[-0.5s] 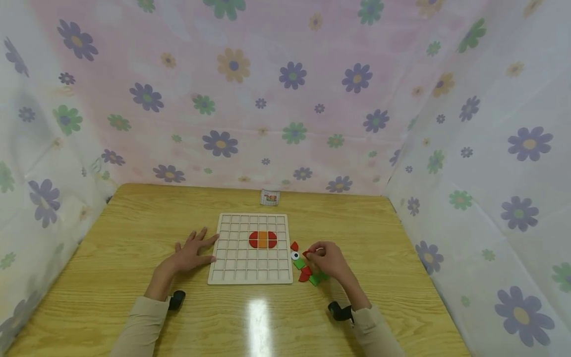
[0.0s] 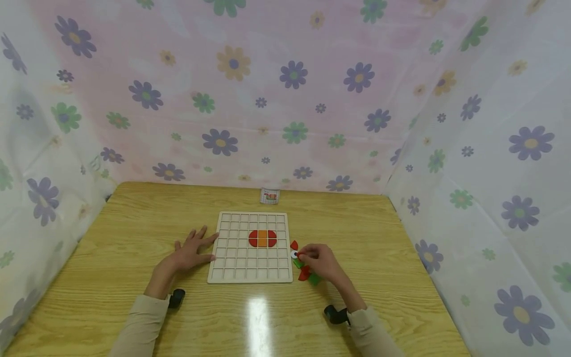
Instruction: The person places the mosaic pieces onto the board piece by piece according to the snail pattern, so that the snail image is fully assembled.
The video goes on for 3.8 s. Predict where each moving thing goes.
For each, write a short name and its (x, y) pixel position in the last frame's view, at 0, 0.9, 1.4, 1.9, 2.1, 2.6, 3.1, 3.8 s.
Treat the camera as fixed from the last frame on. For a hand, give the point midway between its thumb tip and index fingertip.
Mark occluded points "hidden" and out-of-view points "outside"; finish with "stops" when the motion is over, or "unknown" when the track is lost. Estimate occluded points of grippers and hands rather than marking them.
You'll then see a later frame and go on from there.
red quarter-circle mosaic piece: (301, 255) (285, 255) (278, 255) (274, 251) stops
right hand: (304, 257) (289, 257) (283, 254) (279, 251) stops

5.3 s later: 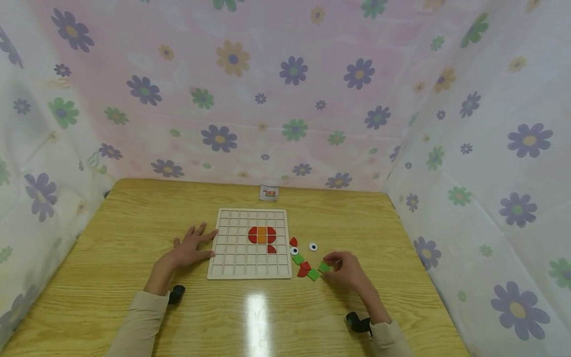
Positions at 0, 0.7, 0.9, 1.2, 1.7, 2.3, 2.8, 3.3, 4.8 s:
green square mosaic piece: (324, 268) (326, 267) (326, 267) (325, 262) (316, 263) (301, 264) (287, 260) (275, 253) (262, 248)
right hand: (329, 269) (332, 272) (333, 271) (331, 267) (322, 265) (309, 266) (296, 261) (281, 252) (266, 248)

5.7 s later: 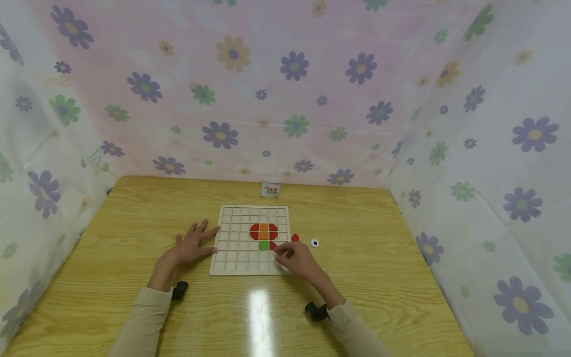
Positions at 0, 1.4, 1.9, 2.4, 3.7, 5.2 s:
green square mosaic piece: hidden (314, 270) (316, 264) (314, 263) (281, 253) (254, 245)
right hand: (280, 256) (320, 275) (323, 268) (321, 265) (288, 252) (260, 243)

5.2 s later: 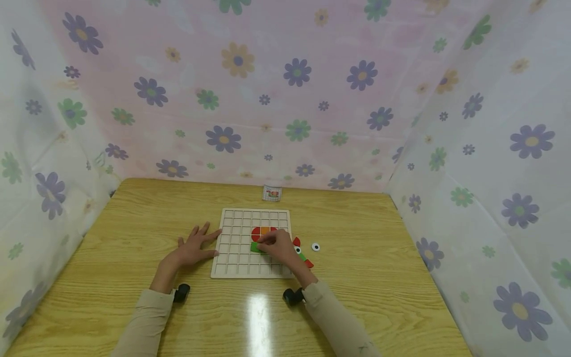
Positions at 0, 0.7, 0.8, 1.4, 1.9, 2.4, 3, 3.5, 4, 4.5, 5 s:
right hand: (261, 246) (262, 246) (261, 246) (261, 246) (260, 247) (259, 248) (274, 250) (301, 244) stops

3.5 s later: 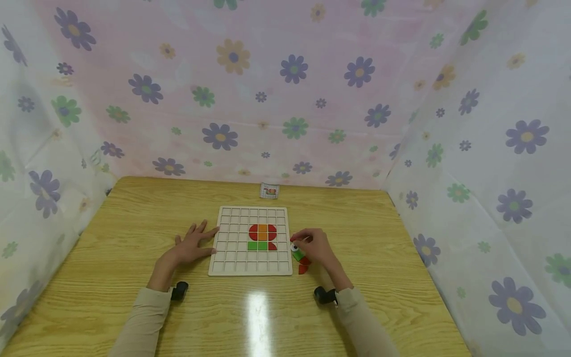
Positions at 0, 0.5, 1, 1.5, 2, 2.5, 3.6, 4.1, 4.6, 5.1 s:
red quarter-circle mosaic piece: (294, 239) (294, 239) (294, 240) (294, 240) (287, 240) (274, 241) (255, 248) (249, 247) stops
right hand: (299, 241) (297, 240) (297, 240) (297, 239) (289, 243) (274, 246) (259, 248) (254, 246) (251, 243) (249, 245)

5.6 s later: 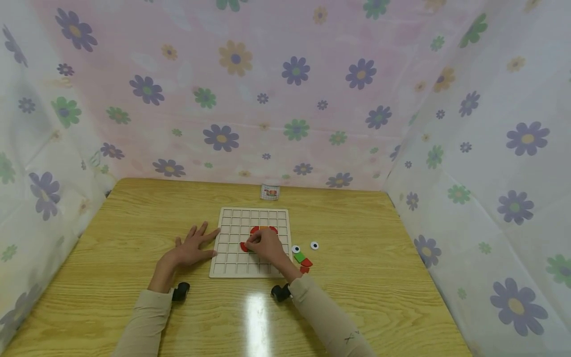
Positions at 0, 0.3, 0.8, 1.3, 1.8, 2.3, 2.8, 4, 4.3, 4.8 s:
right hand: (250, 246) (250, 246) (251, 246) (257, 249) (286, 258) (306, 257) (305, 260) (304, 254) (304, 254) (302, 249)

